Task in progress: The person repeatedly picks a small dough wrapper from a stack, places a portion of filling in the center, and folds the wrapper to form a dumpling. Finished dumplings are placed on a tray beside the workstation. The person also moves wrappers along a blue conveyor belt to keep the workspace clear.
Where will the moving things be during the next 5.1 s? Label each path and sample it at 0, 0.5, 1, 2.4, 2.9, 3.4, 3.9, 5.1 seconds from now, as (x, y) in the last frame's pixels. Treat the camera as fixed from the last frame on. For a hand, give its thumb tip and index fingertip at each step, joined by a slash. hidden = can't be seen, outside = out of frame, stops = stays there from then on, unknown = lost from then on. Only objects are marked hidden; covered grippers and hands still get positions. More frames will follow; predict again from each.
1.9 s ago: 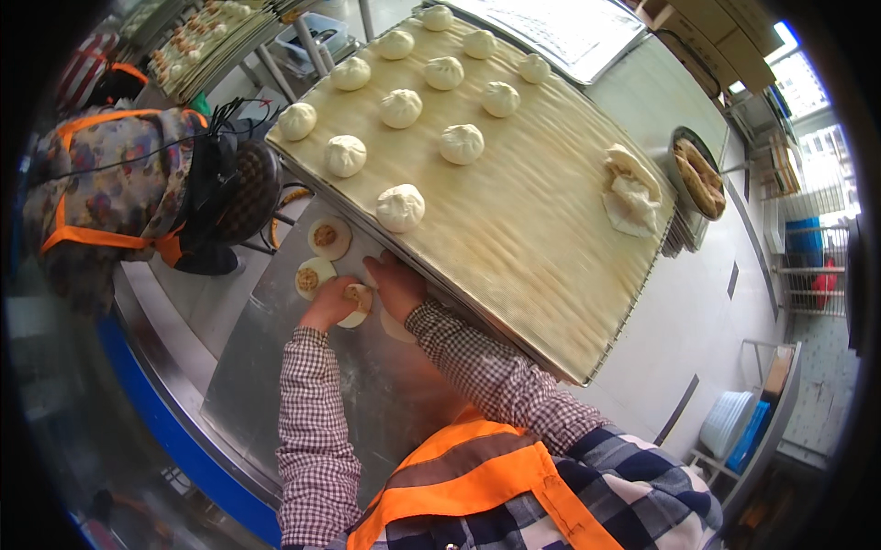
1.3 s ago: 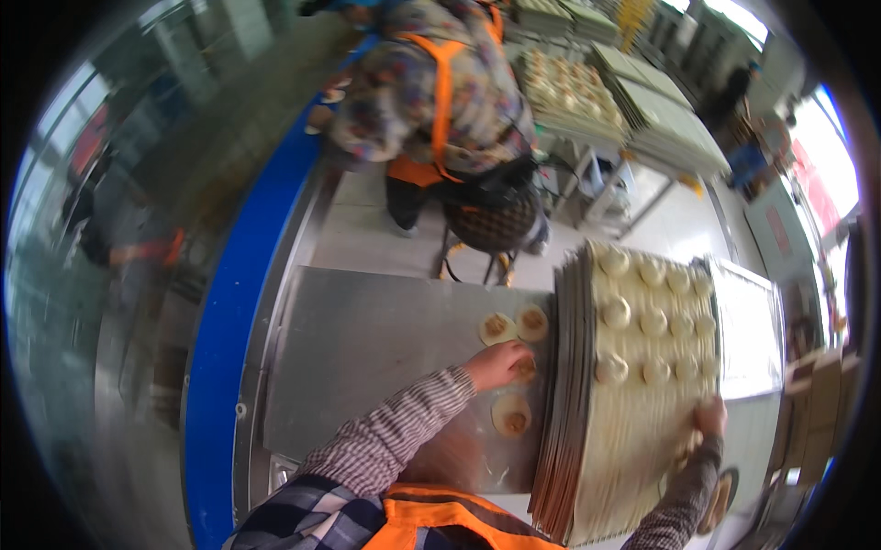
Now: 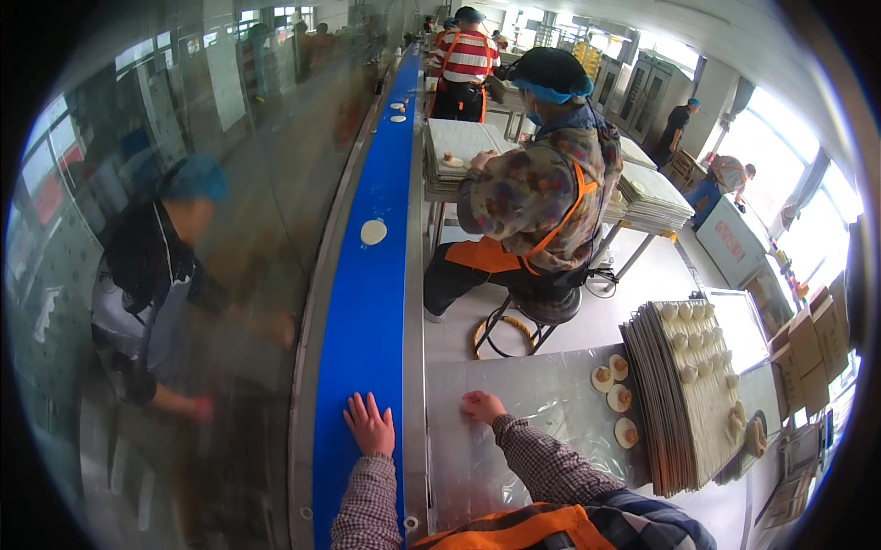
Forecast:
plain dough wrapper: (373, 231) (373, 231) (373, 231) (369, 456) (372, 392) (358, 406) (357, 478) (438, 501)
dough wrapper with filling: (398, 118) (398, 118) (398, 118) (398, 118) (398, 118) (398, 118) (359, 323) (565, 400)
left hand: (384, 411)/(366, 395) (365, 433)/(347, 419) (357, 371)/(342, 366) (339, 461)/(338, 450) (348, 401)/(352, 395) (345, 414)/(350, 408) (352, 485)/(358, 478) (403, 497)/(406, 489)
right hand: (462, 405)/(462, 398) (461, 413)/(462, 403) (467, 412)/(466, 405) (466, 410)/(463, 404) (467, 409)/(464, 404) (445, 369)/(445, 370) (375, 336)/(383, 314) (548, 400)/(553, 387)

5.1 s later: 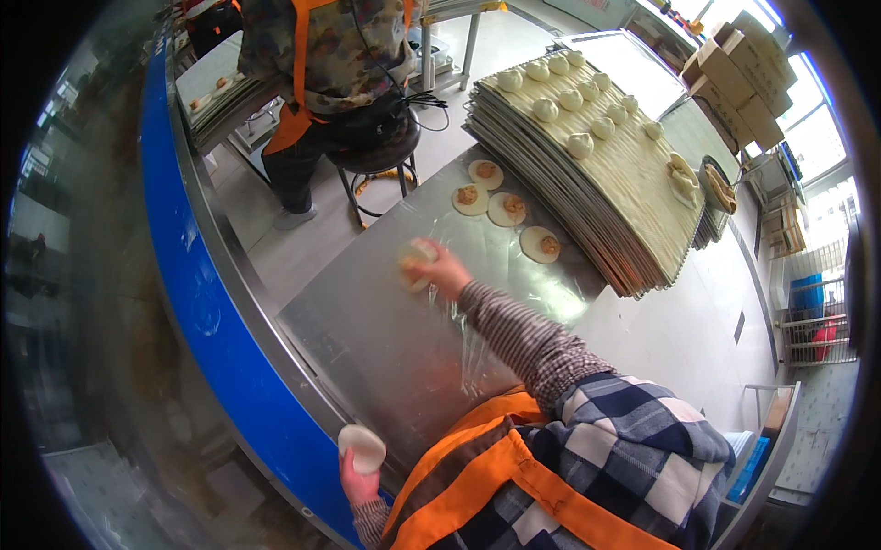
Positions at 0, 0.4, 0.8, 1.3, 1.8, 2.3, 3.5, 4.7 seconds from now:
plain dough wrapper: (362, 448) (447, 347) (565, 284) (571, 278) stops
dough wrapper with filling: (416, 264) (478, 230) stops
left hand: (347, 451)/(349, 437) (436, 338)/(438, 330) (531, 312)/(529, 305) (379, 367)/(382, 359) (351, 379)/(352, 373) (352, 375)/(354, 369) (374, 369)/(374, 365) (376, 369)/(376, 365)
right hand: (408, 267)/(414, 244) (487, 256)/(497, 237) (571, 278)/(576, 263) (435, 322)/(426, 317) (388, 337)/(374, 324) stops

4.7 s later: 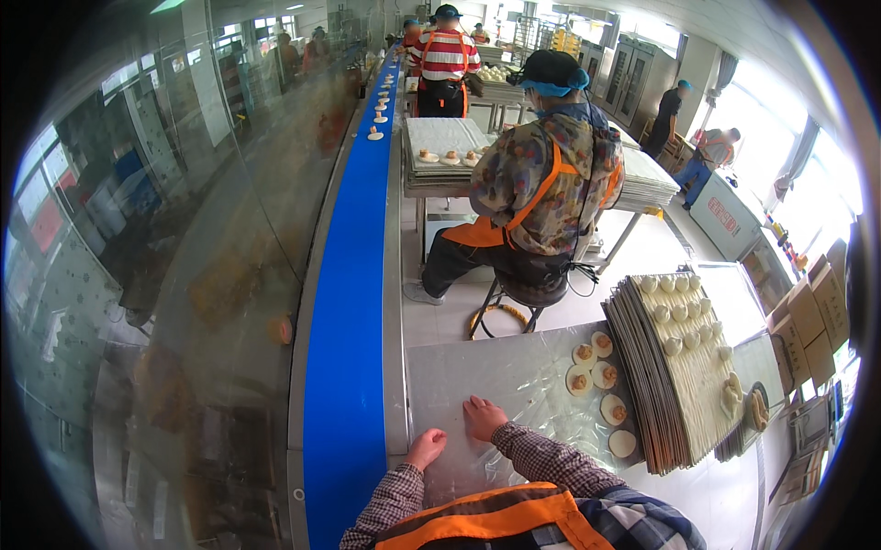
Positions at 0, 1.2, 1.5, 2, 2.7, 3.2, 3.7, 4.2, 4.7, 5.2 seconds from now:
dough wrapper with filling: (374, 136) (374, 136) (374, 136) (374, 136) (374, 136) (374, 136) (374, 136) (312, 360) (355, 469) (478, 412)
dough wrapper with filling: (380, 120) (380, 120) (380, 120) (380, 120) (380, 120) (380, 120) (380, 120) (380, 120) (356, 340) (550, 343)
left hand: (445, 439)/(444, 437) (445, 439)/(445, 438) (446, 439)/(445, 437) (447, 440)/(447, 438) (446, 436)/(447, 434) (353, 348)/(344, 342) (352, 353)/(346, 351) (353, 454)/(338, 440) (360, 513)/(342, 505) (426, 442)/(426, 426)
right hand: (473, 425)/(466, 403) (474, 425)/(467, 404) (475, 426)/(468, 403) (477, 429)/(469, 402) (479, 430)/(472, 404) (469, 404)/(466, 398) (382, 294)/(369, 279) (361, 327)/(358, 320) (353, 418)/(362, 403) (493, 377)/(494, 368)

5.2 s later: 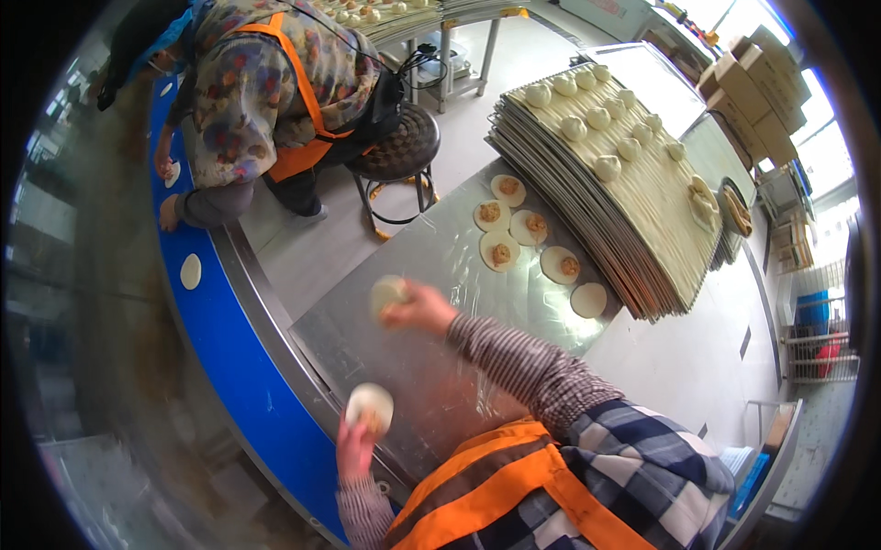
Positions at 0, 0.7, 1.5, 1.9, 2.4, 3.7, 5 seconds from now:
dough wrapper with filling: (369, 410) (408, 286) stops
dough wrapper with filling: (391, 300) (451, 238) stops
plain dough wrapper: (190, 271) (223, 354) (255, 468) (319, 474) (375, 520) (343, 528) (275, 411)
dough wrapper with filling: hidden (147, 194) (147, 194) (192, 265) (208, 323) (317, 486) (427, 301)
left hand: (364, 422)/(356, 400) (239, 365)/(227, 370) (303, 466)/(292, 452) (364, 480)/(347, 473) (406, 518)/(388, 512) (364, 526)/(341, 526) (279, 411)/(268, 410)
right hand: (386, 312)/(385, 295) (464, 282)/(459, 268) (223, 262)/(228, 260) (188, 250)/(205, 231) (210, 326)/(217, 303) (325, 488)/(316, 485) (414, 309)/(406, 293)

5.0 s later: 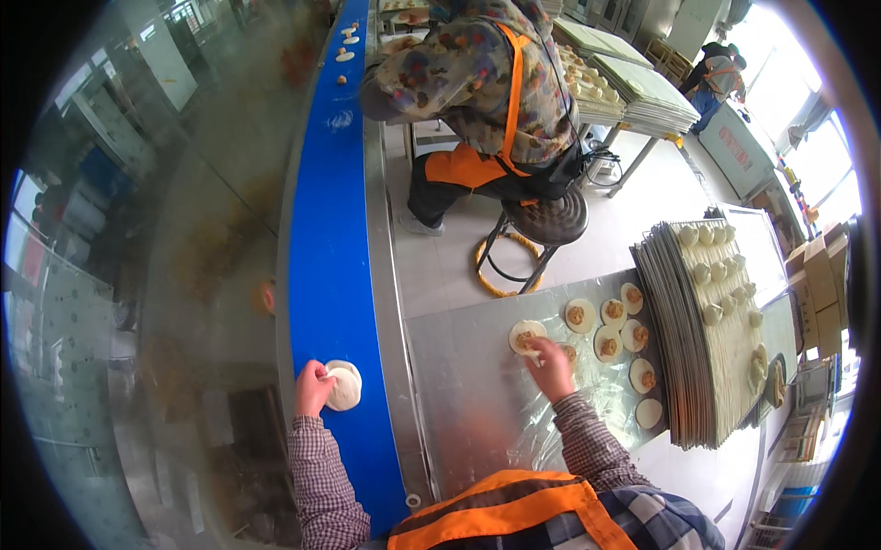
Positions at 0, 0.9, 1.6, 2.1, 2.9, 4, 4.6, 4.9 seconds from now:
plain dough wrapper: (340, 384) (599, 408) stops
ball of filling: (341, 80) (341, 80) (341, 80) (341, 80) (318, 313) (303, 409) (345, 511) (361, 505)
dough wrapper with filling: hidden hidden hidden (231, 114) (231, 114) (302, 200) (269, 273) (319, 359)
left hand: (335, 384)/(324, 377) (479, 400)/(477, 390) (334, 301)/(329, 293) (330, 283)/(319, 271) (339, 314)/(324, 304) (355, 447)/(340, 437) (362, 512)/(358, 512) (363, 505)/(354, 498)
right hand: (528, 359)/(529, 342) (603, 410)/(622, 386) (481, 363)/(475, 352) (467, 376)/(462, 365) (463, 375)/(459, 365) (336, 173)/(340, 165) (318, 273)/(332, 258) (309, 370)/(317, 350)

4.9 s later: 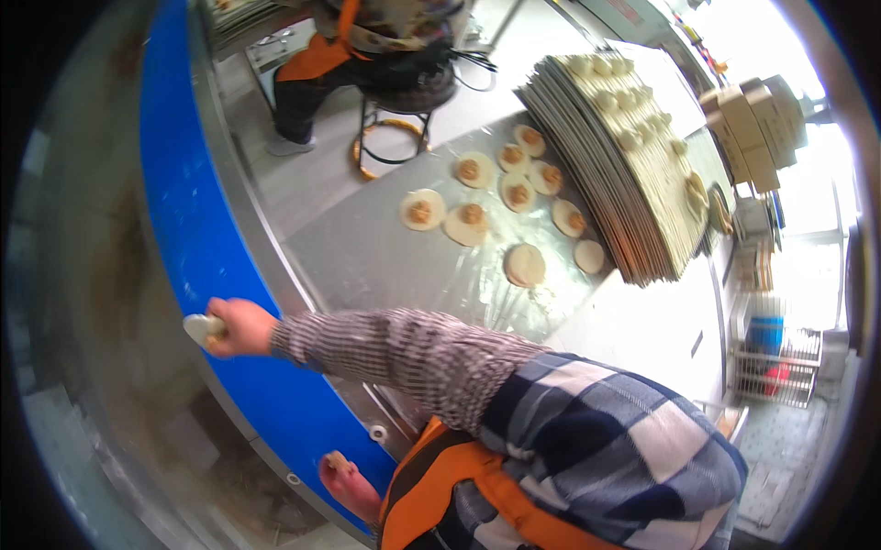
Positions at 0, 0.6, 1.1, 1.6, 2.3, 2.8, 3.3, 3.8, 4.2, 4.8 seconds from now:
ball of filling: (335, 462) (524, 263) stops
dough wrapper with filling: (204, 329) (670, 255) (702, 222) (740, 256) (796, 339) (786, 321) (788, 322) (798, 332) (813, 354) (831, 368)
left hand: (341, 458)/(331, 454) (517, 275)/(520, 253) (560, 233)/(529, 219) (585, 272)/(567, 257) (571, 307)/(564, 294) (551, 296)/(543, 288) (549, 287)/(541, 271) (553, 286)/(545, 271) (551, 292)/(545, 279) (539, 288)/(538, 276)
right hand: (214, 345)/(213, 319) (600, 288)/(598, 275) (612, 244)/(588, 231) (595, 250)/(583, 239) (578, 288)/(572, 279) (569, 294)/(562, 285) (568, 281)/(566, 277) stops

